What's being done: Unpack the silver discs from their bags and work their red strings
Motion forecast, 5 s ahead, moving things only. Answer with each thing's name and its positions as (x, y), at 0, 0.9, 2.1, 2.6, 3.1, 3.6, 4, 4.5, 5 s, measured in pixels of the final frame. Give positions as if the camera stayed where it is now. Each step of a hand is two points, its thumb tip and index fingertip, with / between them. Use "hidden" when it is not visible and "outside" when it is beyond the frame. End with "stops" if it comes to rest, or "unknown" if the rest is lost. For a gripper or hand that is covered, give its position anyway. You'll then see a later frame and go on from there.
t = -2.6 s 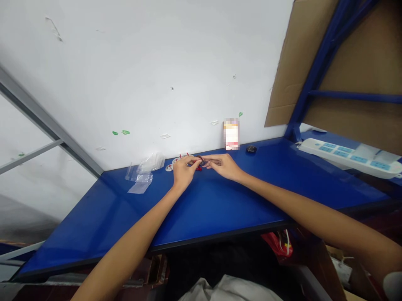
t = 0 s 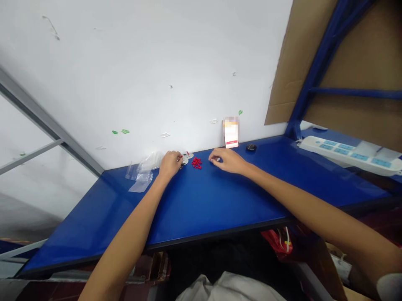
silver disc: (212, 160) (213, 158) (207, 159) (208, 160) (208, 161) (208, 161) (205, 160) stops
red string: hidden hidden (194, 158) (193, 158) (198, 158) (203, 161) stops
left hand: (182, 158)/(183, 159) (192, 167)/(197, 165) (196, 155)/(194, 158) (196, 154)/(195, 156) (200, 158)/(202, 156) (204, 162)/(205, 162) (202, 162)/(203, 161) (202, 162)/(202, 161) (206, 161)/(204, 161)
right hand: (214, 161)/(210, 162) (219, 161)/(216, 161) (213, 161)/(210, 160) (211, 162)/(211, 161) (208, 161)/(213, 157) (205, 162)/(209, 158) (205, 164)/(207, 158) (206, 163)/(204, 160) (207, 161)/(204, 160)

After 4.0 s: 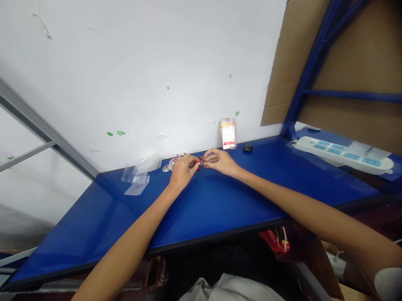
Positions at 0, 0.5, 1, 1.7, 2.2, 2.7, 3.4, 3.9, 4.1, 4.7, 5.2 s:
silver disc: (202, 161) (200, 162) (200, 162) (203, 166) (168, 161) (166, 164) hidden hidden hidden hidden hidden
red string: (199, 161) (199, 159) (201, 161) (205, 164) (168, 156) hidden hidden hidden hidden hidden hidden
left hand: (199, 163)/(201, 163) (199, 163)/(199, 162) (204, 162)/(201, 162) (206, 165)/(207, 165) (169, 156)/(170, 156) (165, 161)/(166, 161) (171, 165)/(168, 165) (193, 170)/(196, 168) (196, 170)/(199, 170) (194, 162)/(194, 162) (199, 164)/(195, 162)
right hand: (203, 165)/(205, 159) (204, 164)/(201, 161) (204, 162)/(201, 161) (207, 164)/(207, 164) (212, 159)/(209, 159) (213, 160)/(210, 161) (213, 160)/(210, 162) (215, 165)/(211, 163) (215, 163)/(212, 164) (214, 156)/(211, 156) (212, 159)/(207, 158)

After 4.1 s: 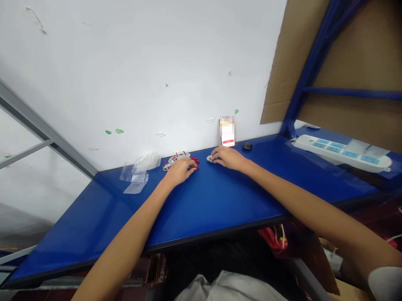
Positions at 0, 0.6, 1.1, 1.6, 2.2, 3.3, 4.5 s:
silver disc: (210, 158) (210, 153) (206, 155) (204, 157) (204, 161) (200, 160) (200, 160)
red string: hidden (190, 160) (194, 160) (195, 161) (200, 160) stops
left hand: (196, 169)/(198, 169) (194, 160)/(193, 161) (198, 162)/(194, 161) (198, 162)/(192, 163) (202, 162)/(202, 160) stops
right hand: (215, 161)/(211, 162) (213, 154)/(211, 154) (212, 157)/(206, 156) (209, 158)/(204, 158) (203, 161)/(207, 158) (202, 162)/(199, 158) (207, 160)/(202, 160)

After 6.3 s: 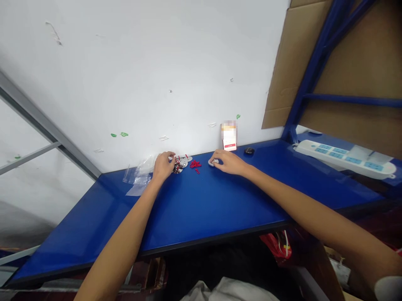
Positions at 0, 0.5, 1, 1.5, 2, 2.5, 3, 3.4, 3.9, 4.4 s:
silver disc: (212, 162) (211, 161) (211, 157) (204, 162) (204, 163) (203, 162) (200, 164) (203, 166) (208, 169) (192, 162)
red string: hidden hidden (196, 164) (199, 162) (200, 164) (201, 163) (201, 162) (204, 165) (207, 167) (189, 160)
left hand: (174, 158)/(176, 155) (196, 172)/(200, 173) (196, 166)/(197, 166) (199, 163)/(202, 164) (201, 165)/(202, 163) (201, 164)/(202, 164) (203, 164)/(203, 164) (204, 166)/(204, 166) (208, 171)/(207, 170) (190, 161)/(192, 161)
right hand: (214, 163)/(210, 164) (215, 165)/(212, 166) (214, 159)/(212, 159) (208, 165)/(204, 164) (206, 166)/(201, 162) (205, 167)/(202, 159) (205, 165)/(201, 162) (208, 166)/(206, 166) (210, 167)/(207, 168) (212, 163)/(209, 164)

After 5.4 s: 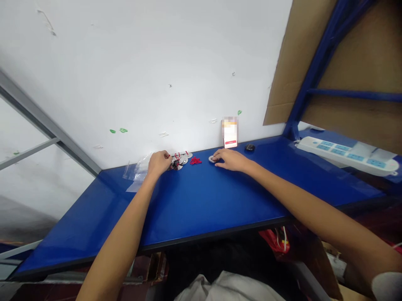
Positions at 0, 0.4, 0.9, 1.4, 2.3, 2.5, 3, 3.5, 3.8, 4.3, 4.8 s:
silver disc: (212, 159) (212, 159) (207, 156) (205, 158) stops
red string: hidden hidden hidden hidden hidden (191, 162) (190, 159) (192, 155) (193, 159) (198, 159) (200, 157)
left hand: (169, 158)/(171, 158) (172, 158)/(173, 160) (183, 157)/(186, 157) (194, 162)/(196, 163) (192, 164)/(194, 165) (193, 163)/(194, 163) (193, 159)/(193, 160) (191, 153)/(188, 157) (196, 156)/(195, 157) (201, 160)/(199, 155) (201, 159)/(201, 157)

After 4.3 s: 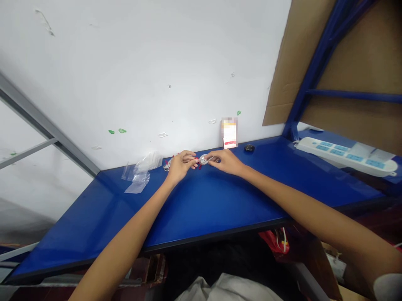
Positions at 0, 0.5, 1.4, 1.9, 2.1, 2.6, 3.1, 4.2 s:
silver disc: (203, 160) (203, 158) (201, 159) (201, 161) (200, 163) (200, 163) (202, 163) (176, 155)
red string: (197, 160) (199, 158) (200, 157) (201, 159) (201, 161) (201, 161) (202, 162) (177, 150)
left hand: (200, 160)/(198, 156) (201, 160)/(201, 157) (202, 159)/(201, 159) (204, 162)/(203, 162) (205, 164)/(204, 165) (203, 163)/(202, 163) (202, 162)/(201, 162) (179, 152)/(180, 152)
right hand: (210, 162)/(203, 160) (209, 161)/(203, 159) (205, 162)/(200, 157) (204, 162)/(201, 159) (204, 164)/(201, 163) (204, 163)/(201, 163) (207, 164)/(206, 165) (212, 158)/(208, 153)

